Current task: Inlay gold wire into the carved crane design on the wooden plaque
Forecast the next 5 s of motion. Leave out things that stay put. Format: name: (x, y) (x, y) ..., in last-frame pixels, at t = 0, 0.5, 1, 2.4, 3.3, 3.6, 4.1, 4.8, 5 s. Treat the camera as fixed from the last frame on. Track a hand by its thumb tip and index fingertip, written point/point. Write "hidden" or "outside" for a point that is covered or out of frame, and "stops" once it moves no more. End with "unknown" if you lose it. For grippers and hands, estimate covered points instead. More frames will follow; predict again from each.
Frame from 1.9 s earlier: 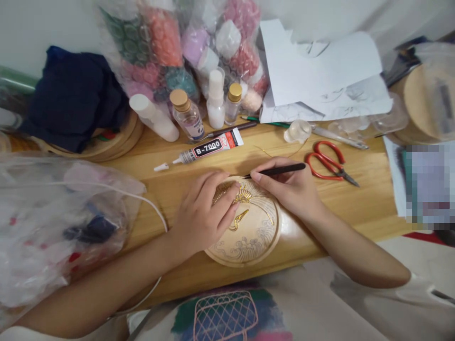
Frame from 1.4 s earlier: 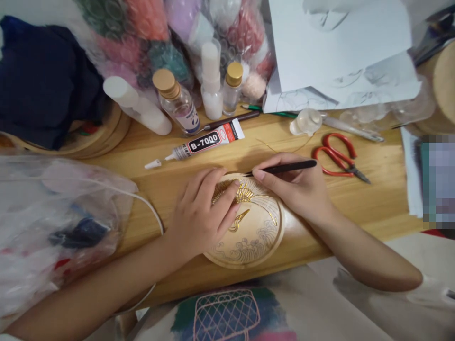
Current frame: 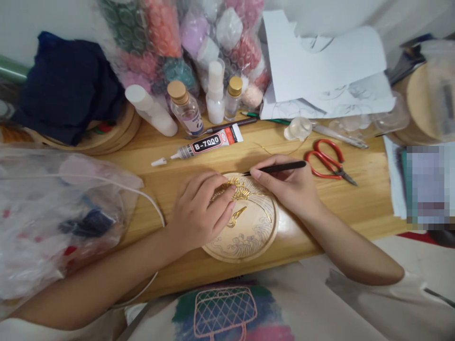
black tweezers: (276, 169) (275, 168) (275, 168) (274, 168) (276, 169) (276, 169) (276, 169) (290, 167) (301, 186)
right hand: (250, 173)/(252, 173) (249, 172)/(253, 173) (248, 171)/(253, 172) (247, 171)/(252, 173) (248, 173)/(253, 173) (249, 175)/(252, 174) (248, 175)/(252, 175) (263, 167)/(259, 173) (269, 176)/(256, 174)

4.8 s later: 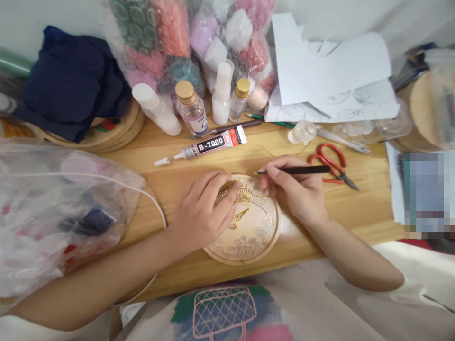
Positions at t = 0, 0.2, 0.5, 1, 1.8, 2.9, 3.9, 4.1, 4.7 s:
black tweezers: (295, 170) (306, 190) (271, 204) (268, 204) (269, 208) (270, 210) (275, 196) stops
right hand: (267, 169)/(264, 175) (273, 179)/(260, 177) (263, 190)/(246, 185) (257, 190)/(243, 181) (256, 191)/(243, 182) (259, 193)/(245, 183) (250, 191)/(252, 187) stops

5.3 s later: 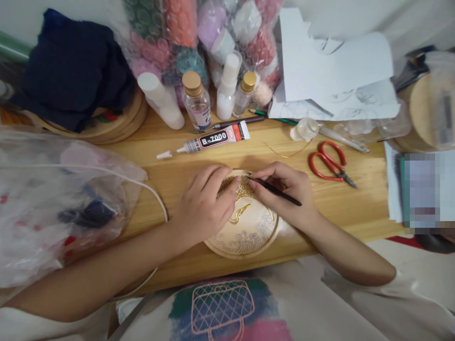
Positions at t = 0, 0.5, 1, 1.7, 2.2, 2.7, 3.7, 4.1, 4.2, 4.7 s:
black tweezers: (274, 189) (275, 191) (277, 191) (281, 187) (283, 185) (293, 177) (296, 163) (287, 165) (284, 164) (277, 168)
left hand: (232, 194)/(240, 180) (233, 194)/(240, 181) (237, 196)/(241, 178) (239, 197)/(242, 178) (238, 197)/(241, 181) (238, 197)/(241, 174) (205, 156)/(197, 141) (203, 155)/(196, 139) (202, 154)/(195, 139) (202, 154)/(200, 144)
right hand: (250, 186)/(252, 182) (250, 186)/(251, 183) (251, 185)/(252, 184) (253, 180)/(256, 180) (254, 179)/(257, 179) (263, 168)/(266, 169) (298, 161)/(276, 158) (278, 167)/(275, 163) (278, 167)/(272, 163) (276, 173)/(266, 163)

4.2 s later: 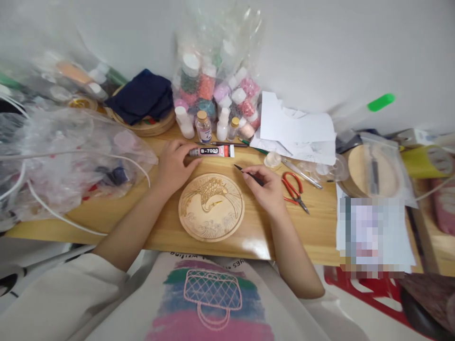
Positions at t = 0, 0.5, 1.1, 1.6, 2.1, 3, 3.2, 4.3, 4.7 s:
black tweezers: (249, 174) (247, 179) (245, 180) (256, 166) (248, 163) (268, 205) (259, 213) (224, 226) (222, 227)
round wooden crane plaque: (211, 207) (211, 207) (211, 207) (211, 207) (211, 207) (211, 207) (211, 207) (198, 206) (199, 208)
left hand: (199, 157)/(198, 146) (199, 156)/(199, 150) (200, 157)/(199, 153) (198, 155)/(199, 150) (192, 155)/(198, 149) (180, 193)/(187, 192) (182, 192)/(187, 191) (215, 222)/(219, 222) (212, 220)/(213, 225)
right hand: (244, 175)/(242, 173) (245, 182)/(240, 174) (241, 184)/(239, 175) (254, 171)/(248, 163) (240, 166)/(245, 156) (257, 199)/(257, 202) (248, 208)/(250, 211) (222, 224)/(218, 219) (219, 225)/(214, 221)

